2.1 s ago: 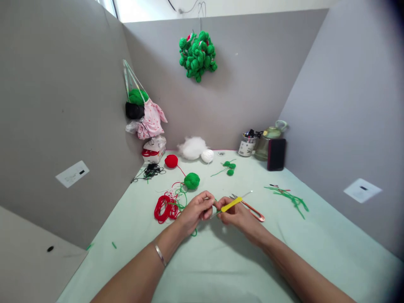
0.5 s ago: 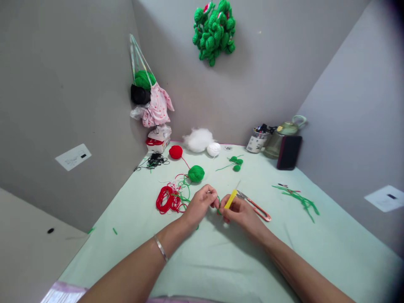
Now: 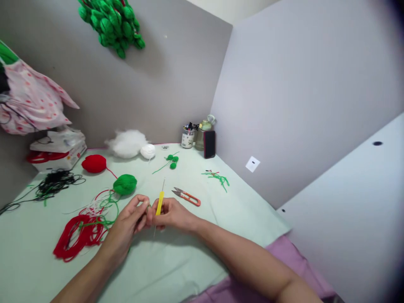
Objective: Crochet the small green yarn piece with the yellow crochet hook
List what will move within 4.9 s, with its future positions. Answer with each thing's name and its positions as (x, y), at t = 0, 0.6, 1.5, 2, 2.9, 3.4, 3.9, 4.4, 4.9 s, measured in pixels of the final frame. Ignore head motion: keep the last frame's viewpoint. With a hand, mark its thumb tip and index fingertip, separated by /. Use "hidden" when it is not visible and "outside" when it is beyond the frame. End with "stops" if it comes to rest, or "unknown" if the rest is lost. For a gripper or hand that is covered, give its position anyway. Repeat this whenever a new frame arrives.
yellow crochet hook: (160, 204) (166, 201) (161, 202) (161, 207) (164, 201) (165, 198) (148, 201) (143, 201) (141, 201)
small green crochet piece: (152, 218) (158, 217) (152, 221) (151, 219) (153, 217) (154, 214) (155, 210) (149, 211) (152, 211)
left hand: (153, 198)/(150, 209) (153, 204)/(152, 199) (158, 208)/(155, 203) (155, 206)/(154, 202) (151, 201)/(151, 202) (151, 201)/(151, 204) (157, 203)/(154, 211) (150, 202)/(148, 208) (152, 201)/(149, 207)
right hand: (143, 228)/(154, 219) (149, 223)/(159, 214) (151, 225)/(154, 215) (148, 230)/(156, 222) (151, 221)/(154, 213) (154, 217)/(154, 211) (154, 220)/(147, 208) (159, 208)/(158, 209) (155, 212)/(158, 212)

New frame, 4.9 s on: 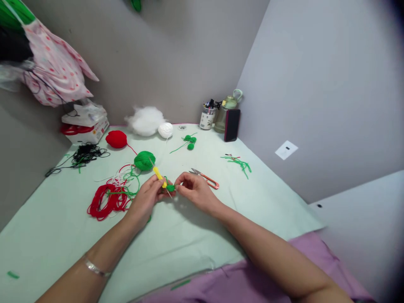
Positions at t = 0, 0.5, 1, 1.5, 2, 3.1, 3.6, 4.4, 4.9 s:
left hand: (170, 178)/(167, 183) (173, 182)/(173, 173) (172, 189)/(173, 193) (176, 183)/(172, 186) (177, 187)/(171, 187) (174, 188)/(171, 189) (178, 183)/(176, 189) (179, 186)/(172, 184) (179, 184)/(171, 186)
right hand: (173, 189)/(176, 189) (177, 188)/(179, 189) (172, 181)/(179, 189) (173, 190)/(169, 193) (179, 186)/(171, 191) (175, 189)/(169, 182) (178, 187)/(176, 189) stops

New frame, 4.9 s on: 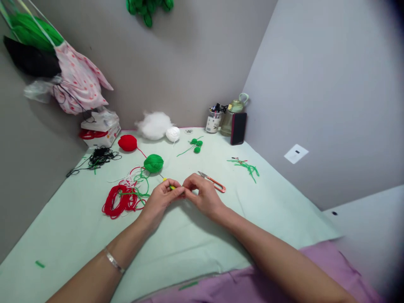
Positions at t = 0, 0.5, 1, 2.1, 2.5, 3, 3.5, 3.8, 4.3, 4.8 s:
yellow crochet hook: (170, 185) (170, 187) (171, 189) (164, 184) (167, 186) (182, 195) (188, 188) (187, 180) (195, 184) (198, 182)
small green crochet piece: (182, 192) (180, 194) (179, 195) (175, 184) (178, 188) (191, 207) (190, 197) (184, 188) (183, 190) (186, 194)
orange thread snips: (213, 182) (213, 182) (213, 182) (190, 185) (195, 176) (202, 172) stops
left hand: (187, 187)/(179, 188) (185, 187)/(178, 190) (186, 190)/(178, 192) (173, 178)/(174, 179) (181, 185)/(174, 187) (193, 208)/(191, 205) (191, 196)/(190, 177) (183, 186)/(182, 178) (183, 188)/(180, 175) (181, 197)/(186, 178)
right hand: (186, 190)/(186, 193) (185, 190)/(186, 195) (190, 190)/(190, 192) (186, 184)/(188, 195) (191, 177)/(191, 182) (181, 184)/(183, 194) (190, 173)/(191, 180) (193, 170)/(188, 176) (180, 189)/(185, 186) (182, 190)/(186, 187)

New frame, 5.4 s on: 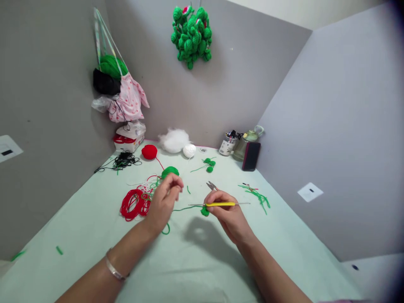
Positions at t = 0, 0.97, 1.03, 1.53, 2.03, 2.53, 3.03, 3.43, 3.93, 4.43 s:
yellow crochet hook: (220, 205) (239, 238) (237, 238) (231, 229) (233, 228) (239, 229) (243, 230) (244, 232) (240, 236) (246, 222)
small green crochet piece: (205, 211) (213, 222) (211, 221) (209, 226) (210, 224) (207, 224) (208, 224) (210, 228) (208, 227) (210, 233)
left hand: (184, 191)/(183, 189) (217, 221)/(212, 205) (215, 222)/(209, 204) (212, 219)/(211, 210) (211, 220)/(209, 213) (209, 218)/(208, 207) (212, 222)/(207, 205) (213, 225)/(205, 203) (212, 224)/(206, 206) (210, 223)/(208, 209)
right hand: (206, 208)/(209, 206) (214, 226)/(215, 225) (213, 225)/(214, 225) (211, 224)/(215, 223) (214, 222)/(214, 221) (221, 223)/(216, 219) (223, 225)/(218, 223) (222, 225)/(217, 226) (219, 226)/(214, 223) (234, 220)/(224, 227)

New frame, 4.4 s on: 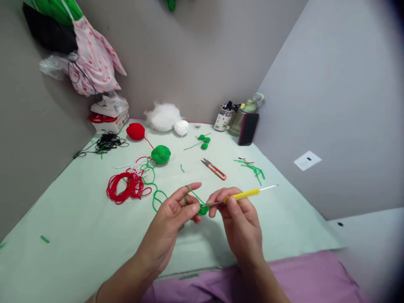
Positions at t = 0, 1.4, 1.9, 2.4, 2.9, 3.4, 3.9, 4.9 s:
yellow crochet hook: (242, 195) (230, 257) (250, 209) (256, 212) (238, 239) (244, 201) (257, 225) (227, 252)
left hand: (203, 200)/(202, 186) (209, 207)/(197, 183) (206, 206)/(202, 185) (202, 204)/(199, 184) (210, 201)/(209, 188) (210, 207)/(205, 187) (207, 207)/(204, 191) (210, 205)/(207, 188)
right hand: (229, 195)/(218, 203) (209, 222)/(198, 213) (225, 206)/(214, 210) (231, 206)/(222, 210) (216, 212)/(207, 205) (224, 199)/(216, 199) (228, 215)/(217, 214) (210, 217)/(201, 210)

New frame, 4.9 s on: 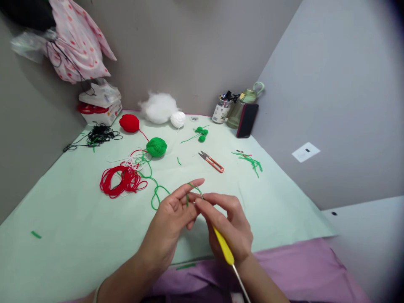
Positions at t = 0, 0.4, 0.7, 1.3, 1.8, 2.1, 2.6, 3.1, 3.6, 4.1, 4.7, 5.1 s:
yellow crochet hook: (223, 244) (240, 205) (244, 192) (247, 240) (259, 209) (242, 218) (245, 204) (250, 209) (245, 219) (252, 198) (220, 257) (242, 218)
left hand: (206, 197)/(203, 181) (209, 204)/(204, 184) (206, 202)/(204, 184) (202, 200)/(199, 183) (200, 194)/(200, 179) (209, 202)/(204, 183) (203, 198)/(202, 185) (201, 196)/(193, 174) (207, 200)/(195, 174) (209, 199)/(196, 174) (207, 202)/(197, 177) (210, 201)/(203, 180)
right hand: (206, 210)/(196, 203) (217, 198)/(208, 199) (228, 192)/(218, 197) (217, 218)/(204, 214) (226, 203)/(215, 203) (211, 205)/(201, 201) (218, 197)/(211, 197) (223, 202)/(213, 201) (217, 205)/(207, 203) (231, 198)/(219, 202) (207, 219)/(193, 213) (212, 206)/(203, 204)

